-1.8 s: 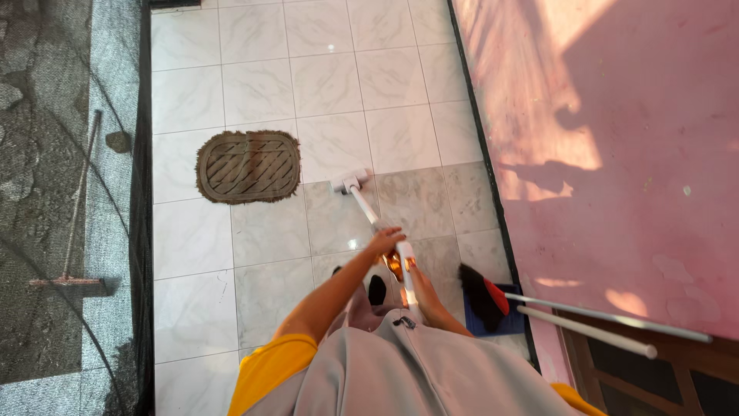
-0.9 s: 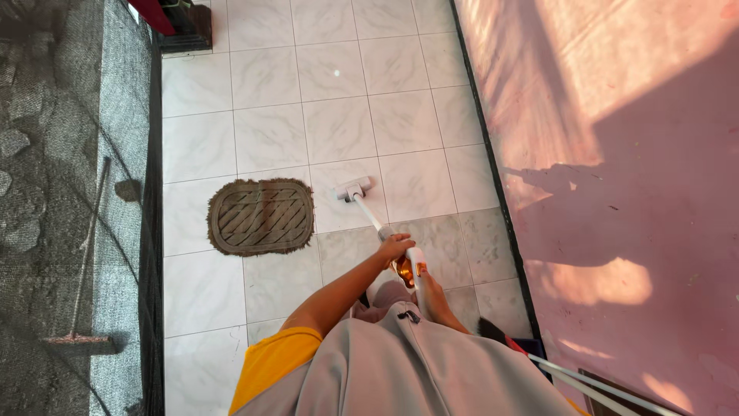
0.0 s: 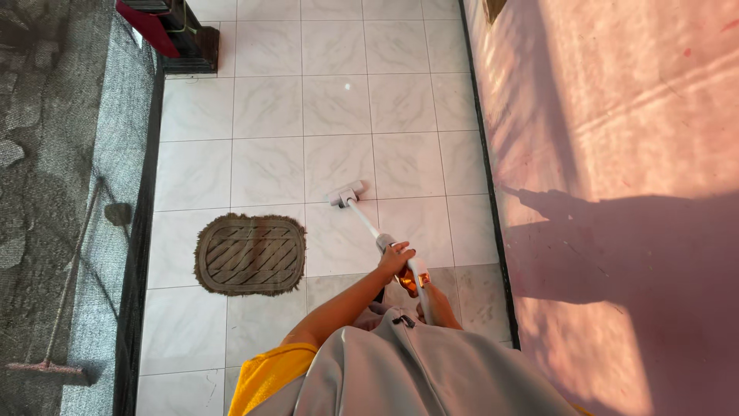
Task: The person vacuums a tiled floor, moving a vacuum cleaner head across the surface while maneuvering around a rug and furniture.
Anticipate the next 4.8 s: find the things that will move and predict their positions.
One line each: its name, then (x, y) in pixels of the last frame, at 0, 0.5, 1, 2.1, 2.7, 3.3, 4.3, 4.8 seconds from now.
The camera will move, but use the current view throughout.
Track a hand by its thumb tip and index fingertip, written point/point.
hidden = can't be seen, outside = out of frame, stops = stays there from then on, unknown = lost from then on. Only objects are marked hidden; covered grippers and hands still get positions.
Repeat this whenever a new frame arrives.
white stick vacuum cleaner: (385, 243) (349, 165) (339, 147) (313, 31) (300, 1) outside outside outside
left hand: (415, 246)/(409, 239) (370, 166)/(369, 160) (368, 151)/(366, 151) (336, 35)/(338, 39) (326, 3)/(328, 10) outside outside outside
right hand: (426, 277)/(416, 291) (373, 194)/(362, 210) (375, 173)/(363, 187) (335, 40)/(326, 57) (328, 14)/(319, 29) outside outside outside

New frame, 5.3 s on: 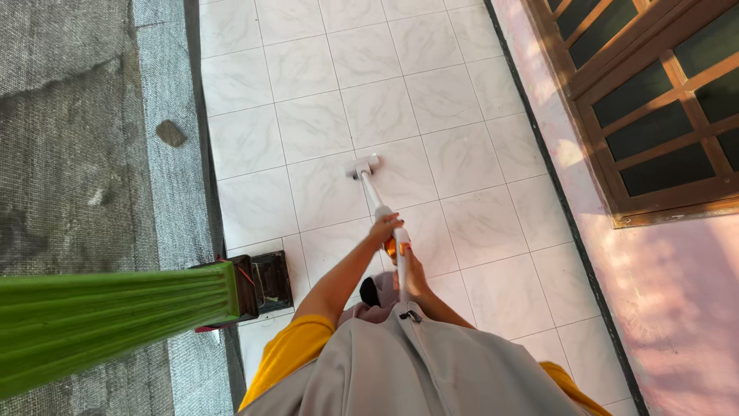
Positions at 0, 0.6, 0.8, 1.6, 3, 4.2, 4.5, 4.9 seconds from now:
white stick vacuum cleaner: (383, 216) (382, 171) (370, 142) (337, 90) outside outside outside outside
left hand: (408, 218)/(405, 209) (404, 178)/(399, 175) (395, 145)/(392, 142) (361, 89)/(362, 90) outside outside outside outside
right hand: (409, 244)/(394, 259) (420, 190)/(408, 207) (404, 161)/(393, 178) (363, 105)/(351, 125) outside/(304, 7) outside outside outside

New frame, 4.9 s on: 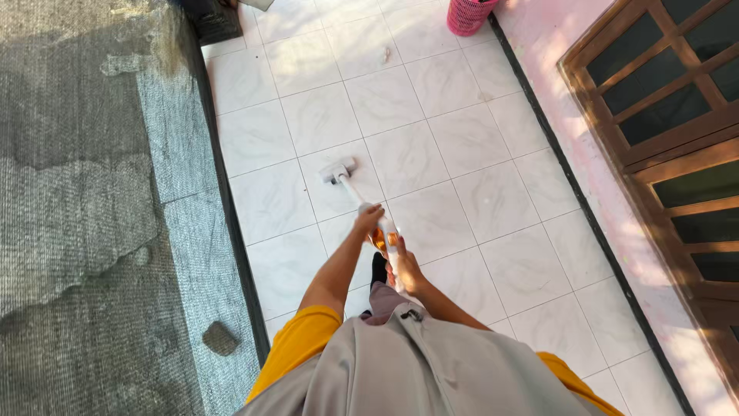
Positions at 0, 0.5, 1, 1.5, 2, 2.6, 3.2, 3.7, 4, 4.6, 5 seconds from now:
white stick vacuum cleaner: (367, 213) (374, 187) (324, 120) (344, 119) (379, 90) (430, 68) (420, 86) (442, 93) (423, 119) (483, 162) (507, 172)
left hand: (386, 205)/(384, 199) (394, 188)/(391, 185) (346, 121)/(344, 121) (368, 131)/(369, 131) (402, 105)/(403, 106) (446, 84)/(447, 89) (419, 110)/(422, 116) (434, 120)/(438, 129) (410, 141)/(414, 151) (466, 175)/(465, 185) (489, 181)/(486, 191)
right hand: (404, 237)/(387, 258) (421, 207)/(406, 232) (353, 135)/(338, 157) (367, 143)/(346, 161) (399, 115)/(377, 128) (433, 92)/(410, 97) (389, 100)/(370, 98) (408, 93)/(399, 83) (382, 112)/(372, 101) (451, 138)/(446, 133) (478, 144)/(475, 138)

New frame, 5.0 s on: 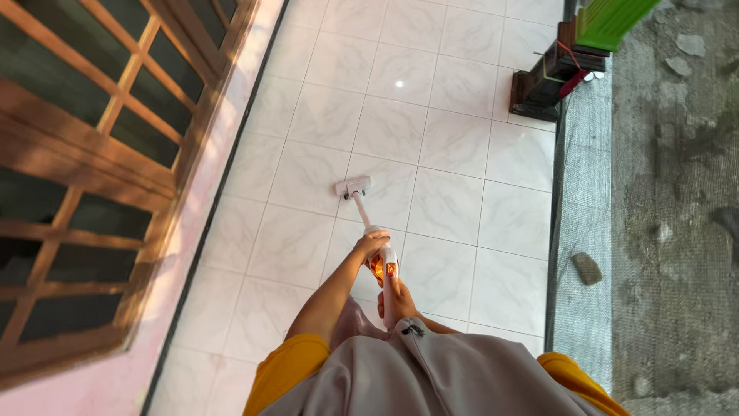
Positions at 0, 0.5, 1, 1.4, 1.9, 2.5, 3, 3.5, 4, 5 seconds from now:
white stick vacuum cleaner: (373, 235) (361, 219) (358, 169) (380, 159) (368, 99) (355, 65) (358, 40) outside (387, 2) outside
left hand: (392, 238)/(393, 232) (383, 224)/(385, 223) (380, 171)/(384, 171) (400, 167)/(400, 166) (385, 106)/(387, 108) (373, 73)/(376, 78) (376, 50)/(377, 55) (385, 2)/(385, 8) (403, 11)/(403, 18) outside
right hand: (394, 275)/(382, 286) (389, 261)/(369, 279) (375, 197)/(354, 211) (407, 189)/(388, 206) (380, 123)/(363, 136) (363, 87)/(347, 100) (369, 58)/(351, 69) (381, 10)/(365, 25) (409, 15)/(392, 32) outside

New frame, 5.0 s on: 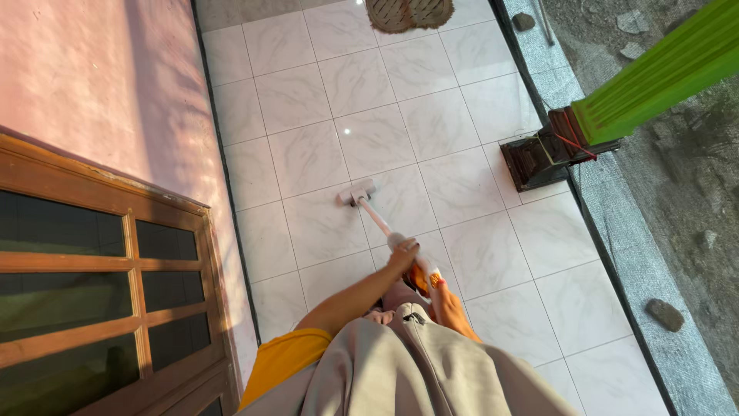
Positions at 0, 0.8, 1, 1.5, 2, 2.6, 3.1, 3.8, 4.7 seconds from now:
white stick vacuum cleaner: (396, 242) (372, 153) (395, 158) (379, 125) (343, 77) (332, 52) (337, 16) outside outside
left hand: (420, 240)/(419, 234) (389, 149)/(388, 150) (418, 156)/(415, 156) (397, 127)/(398, 128) (362, 78)/(364, 81) (350, 54)/(353, 57) (358, 20)/(358, 23) outside outside
right hand: (442, 281)/(427, 300) (408, 174)/(394, 193) (443, 179)/(429, 200) (415, 139)/(401, 162) (371, 93)/(360, 115) (357, 67)/(344, 87) (367, 18)/(356, 43) outside outside

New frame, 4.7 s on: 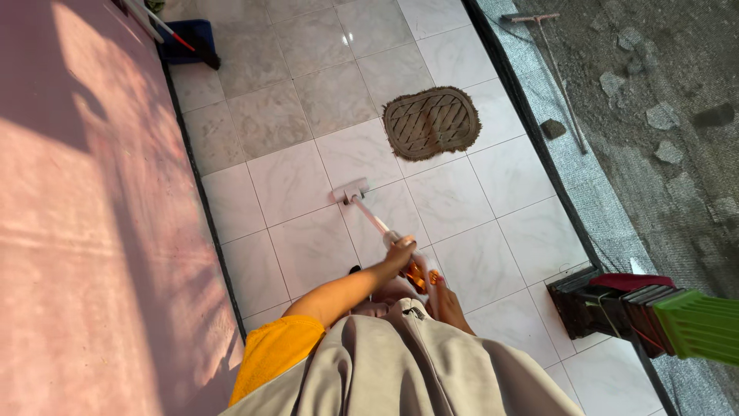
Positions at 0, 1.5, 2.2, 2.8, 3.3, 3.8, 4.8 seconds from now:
white stick vacuum cleaner: (393, 240) (356, 100) (335, 56) (315, 34) outside outside outside
left hand: (419, 238)/(415, 230) (366, 98)/(366, 98) (354, 51)/(356, 53) (331, 32)/(335, 33) outside outside outside
right hand: (443, 279)/(428, 303) (382, 114)/(369, 132) (365, 74)/(354, 96) (341, 53)/(330, 71) outside/(318, 18) outside outside

